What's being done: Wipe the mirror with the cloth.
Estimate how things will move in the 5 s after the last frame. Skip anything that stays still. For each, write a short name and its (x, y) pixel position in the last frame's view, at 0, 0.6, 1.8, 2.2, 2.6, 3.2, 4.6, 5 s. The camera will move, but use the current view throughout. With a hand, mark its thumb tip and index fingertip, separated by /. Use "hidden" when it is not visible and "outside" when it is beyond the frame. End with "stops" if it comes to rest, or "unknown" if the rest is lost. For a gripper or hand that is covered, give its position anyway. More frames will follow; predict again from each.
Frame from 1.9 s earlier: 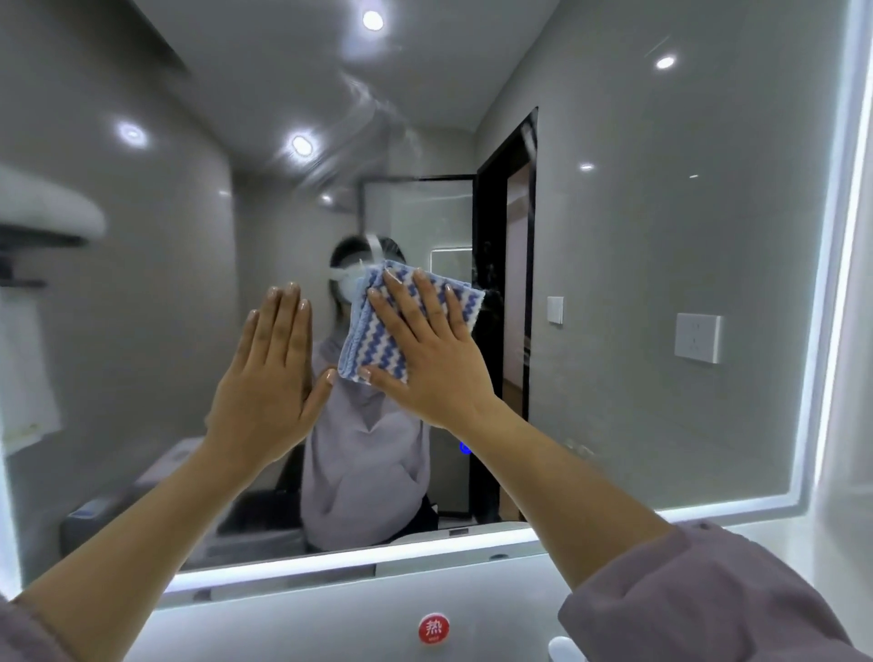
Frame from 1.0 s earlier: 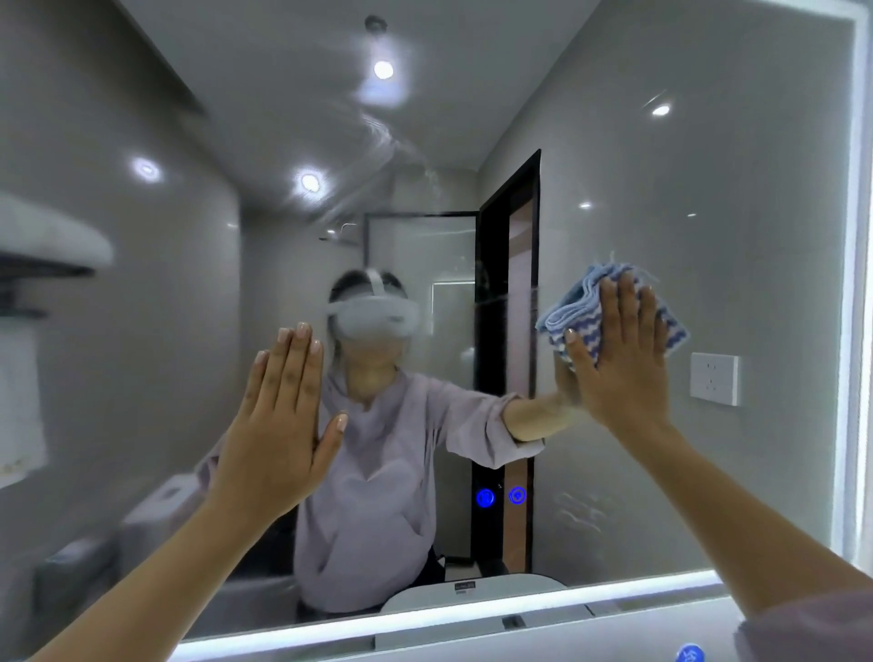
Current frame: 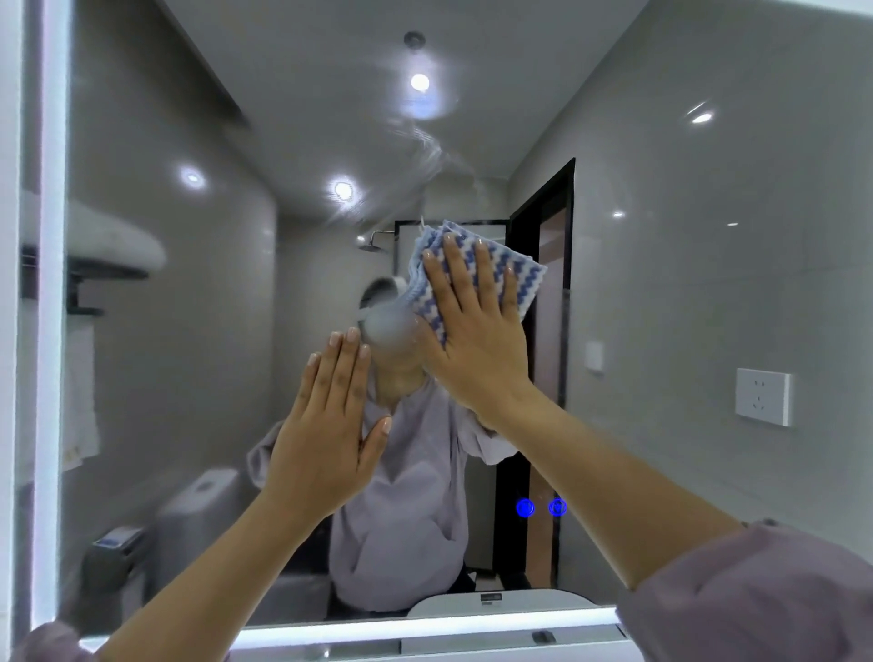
blue and white zigzag cloth: (473, 280) (543, 265) (474, 293) (413, 247) (445, 235) (589, 200) (396, 167) (570, 156)
right hand: (417, 315)/(437, 254) (503, 296)/(515, 238) (406, 326)/(433, 259) (359, 285)/(373, 218) (395, 271)/(408, 204) (540, 218)/(570, 163) (348, 200)/(352, 133) (527, 173)/(544, 119)

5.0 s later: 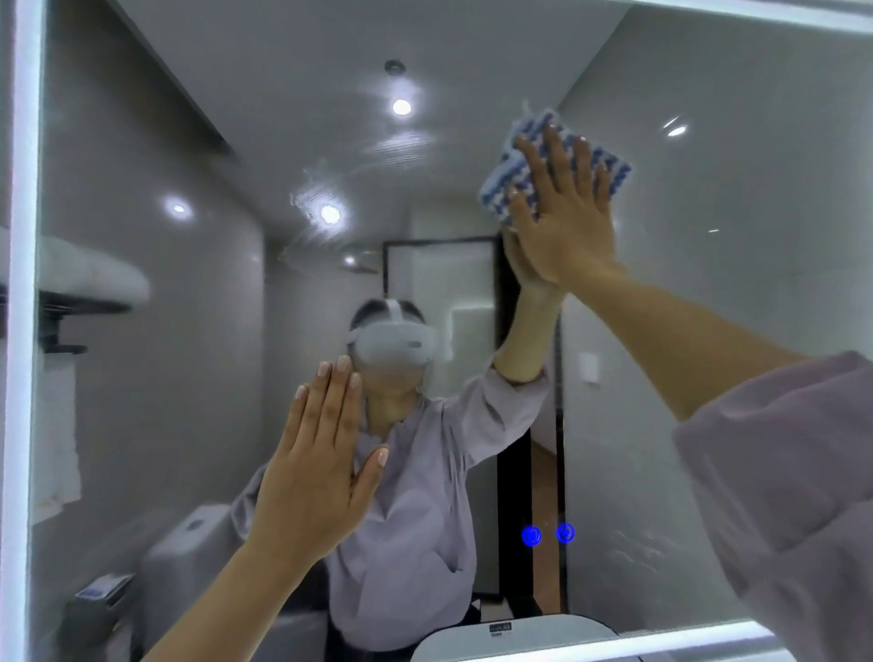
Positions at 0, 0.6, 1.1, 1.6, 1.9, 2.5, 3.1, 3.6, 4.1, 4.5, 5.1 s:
blue and white zigzag cloth: (554, 173) (675, 220) (462, 281) (482, 294) (598, 299) (688, 325) (500, 390) (489, 403) (590, 411) (716, 423) (710, 420)
left hand: (381, 444)/(349, 374) (381, 444)/(349, 375) (382, 444)/(350, 375) (384, 441)/(349, 374) (386, 443)/(349, 375) (383, 445)/(350, 373) (384, 443)/(351, 373) (381, 445)/(353, 371) (381, 445)/(353, 371) (384, 445)/(345, 378) (509, 517)/(450, 455)
right hand: (512, 192)/(526, 138) (636, 220)/(666, 177) (411, 312)/(422, 253) (443, 333)/(443, 276) (559, 328)/(562, 277) (642, 331)/(671, 291) (450, 421)/(470, 357) (449, 437)/(455, 377) (554, 431)/(560, 380) (680, 439)/(693, 392) (668, 453)/(681, 399)

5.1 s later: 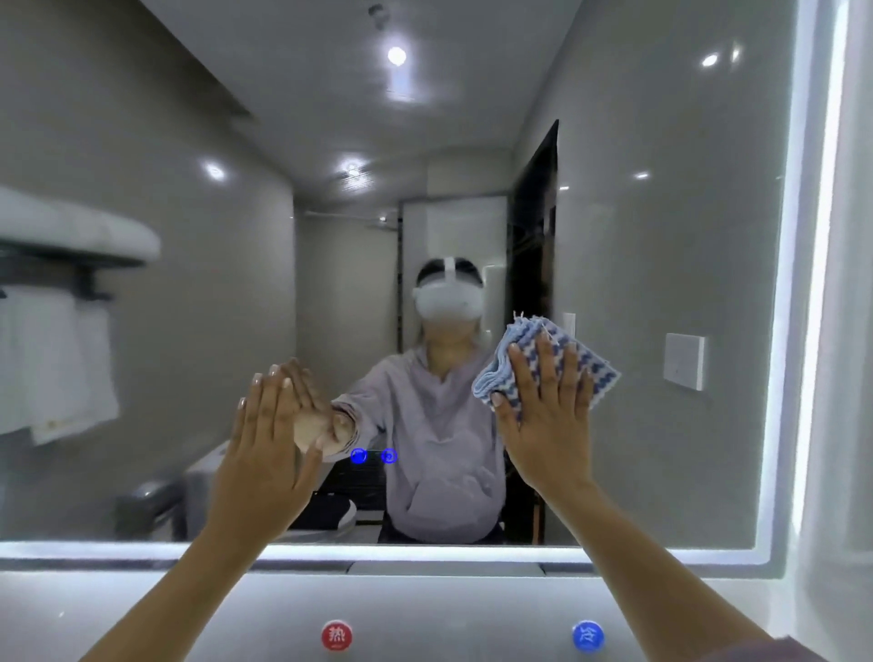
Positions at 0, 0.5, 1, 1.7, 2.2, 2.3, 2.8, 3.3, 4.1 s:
blue and white zigzag cloth: (546, 369) (545, 369) (489, 450) (473, 451) (472, 367) (472, 397) (458, 547) (441, 523) (634, 522)
left hand: (319, 434)/(283, 382) (345, 467)/(285, 406) (355, 480)/(288, 409) (354, 476)/(288, 404) (355, 479)/(287, 407) stops
right hand: (500, 395)/(524, 348) (501, 395)/(524, 344) (447, 477)/(462, 425) (430, 472)/(446, 422) (434, 393)/(443, 348) (435, 424)/(442, 379) (431, 583)/(421, 528) (415, 550)/(414, 501) (607, 543)/(617, 495)

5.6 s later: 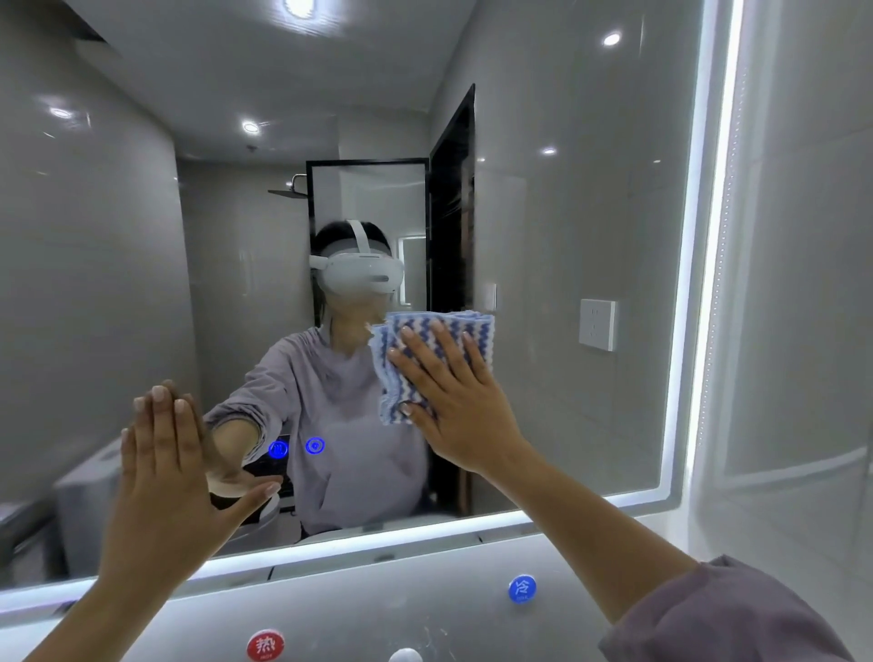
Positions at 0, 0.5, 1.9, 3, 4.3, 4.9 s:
blue and white zigzag cloth: (432, 364) (542, 364) (387, 305) (429, 281) (559, 236) (449, 235)
right hand: (409, 396)/(402, 343) (513, 389)/(518, 337) (368, 340)/(355, 284) (383, 309)/(396, 251) (522, 252)/(546, 208) (400, 263)/(424, 204)

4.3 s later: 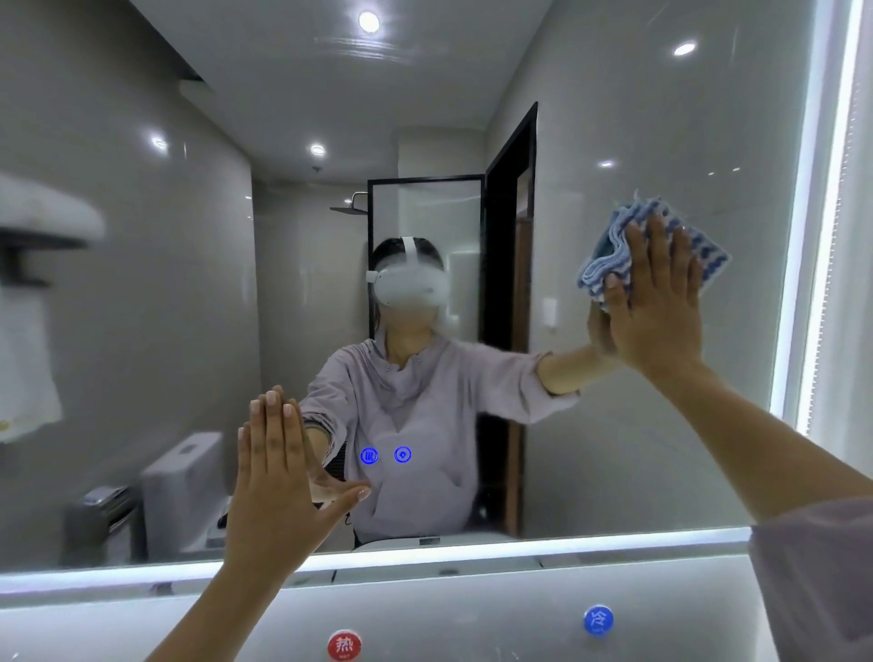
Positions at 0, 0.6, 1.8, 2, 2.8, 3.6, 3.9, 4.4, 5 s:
blue and white zigzag cloth: (652, 255) (540, 255) (633, 227) (639, 231) (655, 265) (653, 269) (655, 272) (769, 262) (688, 231)
left hand: (365, 485)/(289, 406) (369, 480)/(287, 411) (369, 481)/(289, 409) (370, 479)/(289, 410) (454, 464)/(397, 388) (533, 388)/(483, 332) (542, 386)/(485, 332) (533, 387)/(480, 333) (530, 389)/(480, 336)
right hand: (612, 271)/(637, 227) (490, 282)/(515, 224) (588, 248)/(610, 198) (596, 251)/(617, 205) (610, 290)/(629, 237) (611, 302)/(624, 243) (616, 306)/(622, 250) (736, 274)/(744, 237) (638, 250)/(675, 198)

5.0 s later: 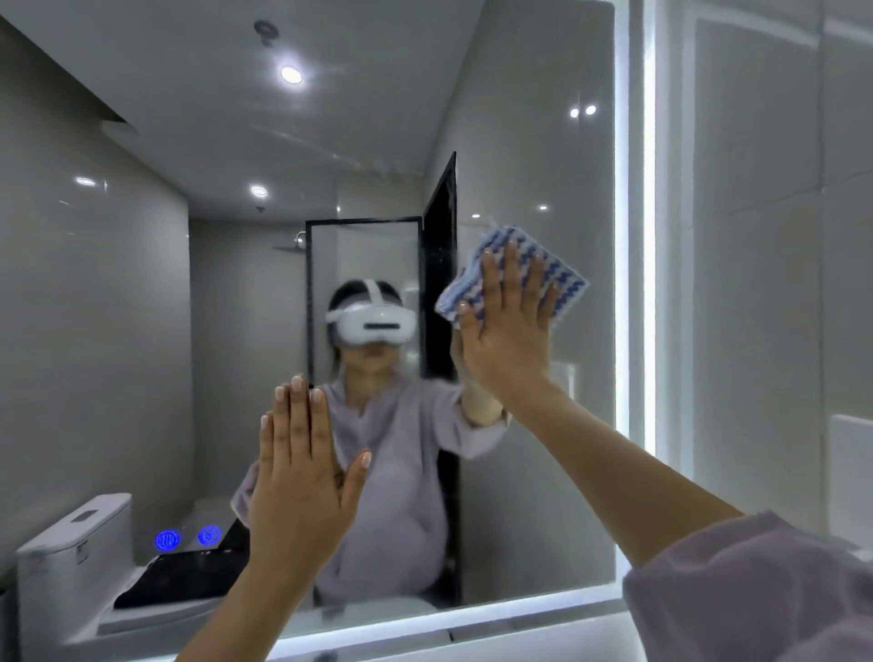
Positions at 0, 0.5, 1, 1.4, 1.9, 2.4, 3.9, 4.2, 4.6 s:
blue and white zigzag cloth: (511, 283) (343, 229) (407, 228) (568, 235) (558, 237) (339, 222) (589, 222) (450, 183) (260, 232)
right hand: (466, 301)/(498, 251) (297, 265)/(301, 200) (371, 263)/(374, 203) (527, 255)/(550, 208) (515, 248)/(544, 208) (297, 259)/(297, 194) (550, 227)/(582, 188) (406, 202)/(439, 147) (218, 265)/(210, 195)

